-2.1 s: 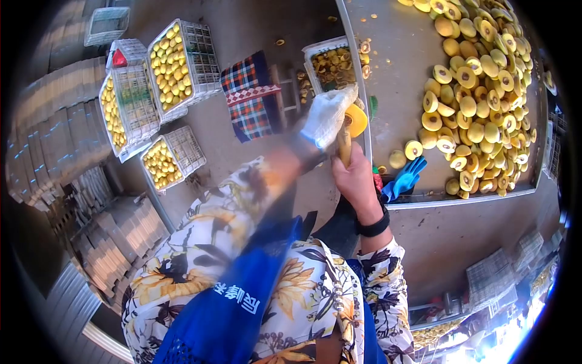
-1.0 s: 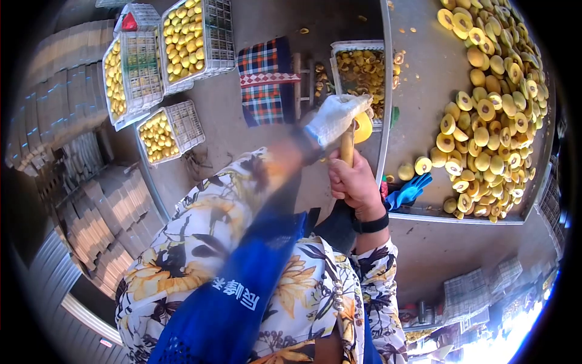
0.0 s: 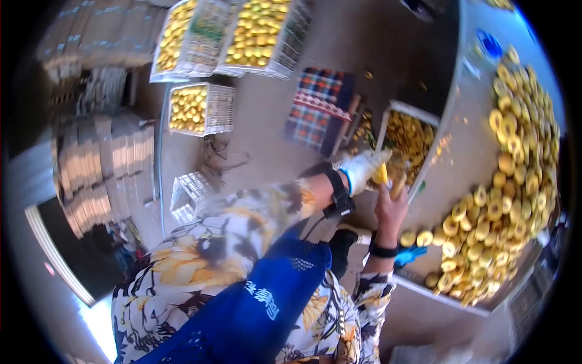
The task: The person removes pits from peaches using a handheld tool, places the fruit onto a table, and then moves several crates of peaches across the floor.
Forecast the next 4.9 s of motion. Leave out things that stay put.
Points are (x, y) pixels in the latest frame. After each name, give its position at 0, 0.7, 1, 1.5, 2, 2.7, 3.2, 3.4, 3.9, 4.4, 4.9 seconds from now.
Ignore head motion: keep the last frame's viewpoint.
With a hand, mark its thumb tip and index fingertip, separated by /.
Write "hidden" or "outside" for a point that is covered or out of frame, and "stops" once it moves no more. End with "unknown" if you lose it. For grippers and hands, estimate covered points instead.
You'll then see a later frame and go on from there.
wooden-handled pitting tool: (397, 185) (336, 238) (335, 249) (274, 221) (269, 174) (244, 182) (246, 177) (258, 176) (267, 152) (264, 137) (259, 131)
yellow peach half: (381, 173) (200, 163) (186, 177) (164, 120) (180, 102) hidden hidden hidden hidden hidden hidden
left hand: (385, 152)/(390, 160) (192, 150)/(202, 146) (179, 170)/(185, 167) (162, 115)/(167, 112) (176, 97)/(180, 100) (233, 59)/(232, 61) (233, 59)/(230, 59) (237, 60)/(235, 59) (240, 36)/(235, 32) (239, 42)/(239, 38) (241, 41)/(236, 37)
right hand: (383, 184)/(392, 179) (322, 241)/(331, 240) (321, 251)/(328, 250) (262, 223)/(279, 223) (257, 175)/(268, 184) (234, 180)/(248, 184) (237, 175)/(246, 182) (249, 174)/(255, 180) (259, 154)/(261, 157) (255, 139)/(260, 141) (252, 132)/(256, 134)

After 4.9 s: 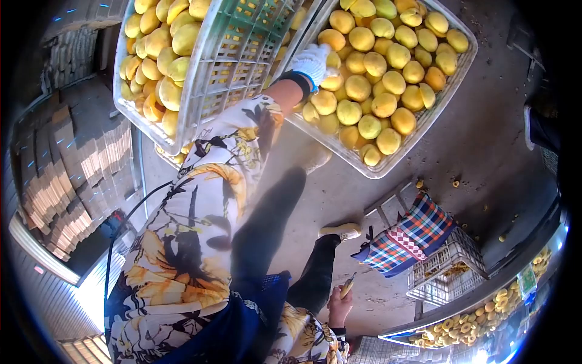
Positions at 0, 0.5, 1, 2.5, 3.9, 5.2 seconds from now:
wooden-handled pitting tool: (346, 288) (350, 285) (350, 274) (355, 297) (347, 283) (343, 275)
left hand: (335, 74)/(323, 55) (338, 74)/(334, 66) (342, 67)/(335, 64) (344, 144)/(344, 125) (327, 113)/(328, 108) (354, 140)/(353, 139)
right hand: (338, 289)/(341, 288) (340, 286)/(343, 286) (342, 277)/(348, 274) (346, 299)/(355, 296) (336, 283)/(338, 283) (336, 275)/(342, 272)

